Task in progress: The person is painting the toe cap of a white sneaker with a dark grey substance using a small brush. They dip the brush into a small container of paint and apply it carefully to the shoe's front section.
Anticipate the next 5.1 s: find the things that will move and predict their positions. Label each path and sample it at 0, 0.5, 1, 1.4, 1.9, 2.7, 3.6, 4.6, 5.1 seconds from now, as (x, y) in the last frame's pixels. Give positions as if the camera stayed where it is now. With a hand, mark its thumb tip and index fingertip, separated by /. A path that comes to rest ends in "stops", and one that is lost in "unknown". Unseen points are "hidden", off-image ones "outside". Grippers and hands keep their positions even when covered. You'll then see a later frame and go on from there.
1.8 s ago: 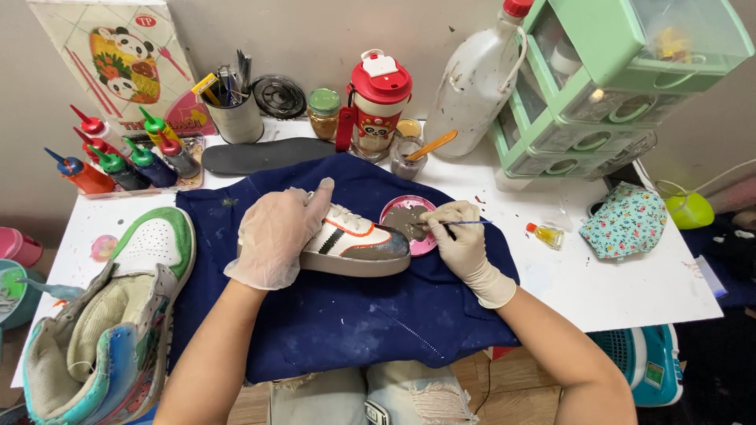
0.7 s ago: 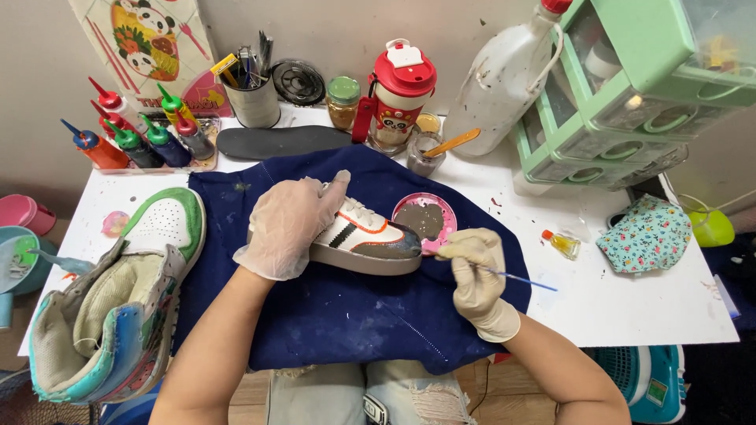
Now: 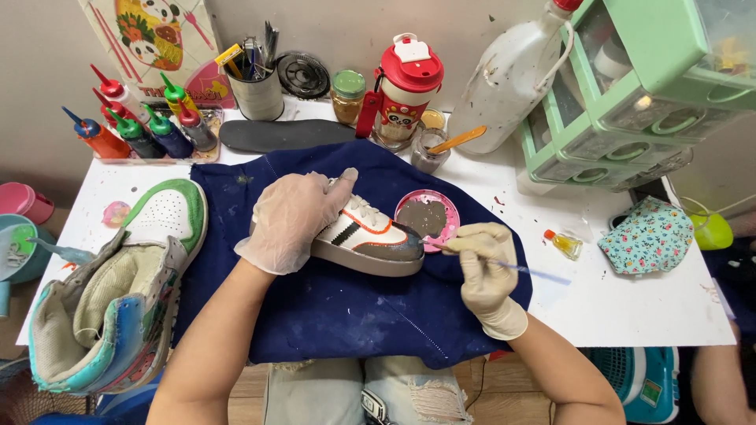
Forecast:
small blue-handled paintbrush: (496, 261) (470, 282) (472, 286) (471, 284) (463, 279) (475, 272) (463, 227) (487, 265) (495, 262)
left hand: (349, 176)/(327, 205) (355, 178)/(329, 205) (354, 184)/(326, 208) (357, 189)/(326, 211) (357, 190)/(327, 209) (359, 192)/(327, 212) (357, 186)/(326, 210) stops
right hand: (458, 239)/(447, 246) (430, 265)/(424, 265) (430, 263)/(422, 267) (430, 264)/(421, 267) (421, 260)/(416, 262) (445, 247)/(439, 251) (439, 219)/(438, 222) (460, 253)/(441, 251) (463, 251)/(446, 250)

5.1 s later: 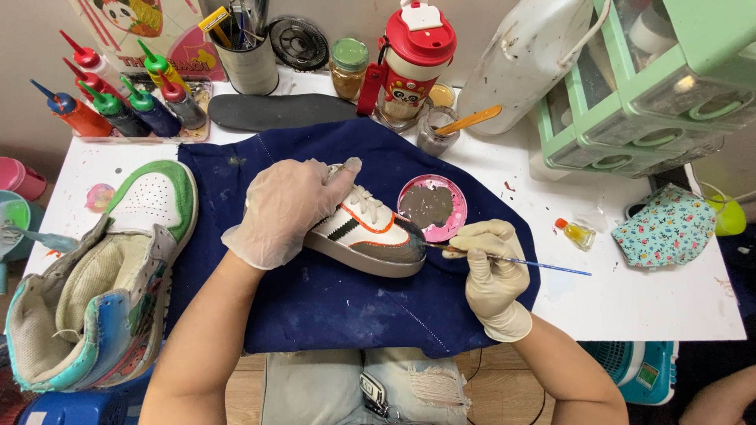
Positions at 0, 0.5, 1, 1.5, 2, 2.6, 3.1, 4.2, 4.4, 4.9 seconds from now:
small blue-handled paintbrush: (506, 259) (474, 301) (481, 300) (470, 302) (470, 303) (510, 223) (472, 220) (478, 259) (490, 242) (472, 262)
left hand: (355, 167)/(321, 197) (354, 167)/(320, 197) (354, 168)/(321, 196) (354, 169)/(322, 196) (354, 168)/(322, 194) (352, 166)/(324, 194) (350, 175)/(328, 198) (357, 185)/(337, 198) (354, 187)/(336, 199) (350, 187)/(332, 197)
right hand: (470, 246)/(451, 243) (433, 289)/(419, 276) (441, 281)/(431, 274) (430, 284)/(420, 274) (428, 280)/(419, 275) (484, 203)/(476, 213) (449, 209)/(444, 214) (448, 254)/(436, 258) (444, 236)/(437, 249) (434, 245)/(425, 258)

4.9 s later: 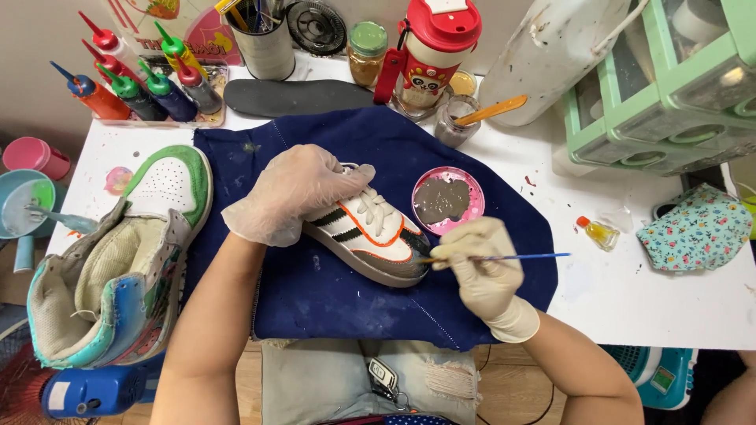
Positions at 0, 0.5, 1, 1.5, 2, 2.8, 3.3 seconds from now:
small blue-handled paintbrush: (491, 259) (494, 260) (508, 240) (506, 241) (513, 201) (531, 189) (534, 195)
left hand: (368, 176)/(348, 186) (370, 176)/(348, 185) (372, 177)/(351, 185) (371, 178)/(352, 185) (370, 177)/(351, 188) (403, 181)/(376, 210) (390, 159)/(371, 186)
right hand: (452, 239)/(442, 252) (457, 247)/(444, 255) (463, 229)/(452, 242) (466, 216)/(463, 229) (489, 186)/(484, 186) (514, 180)/(503, 184) (512, 184)/(503, 190)

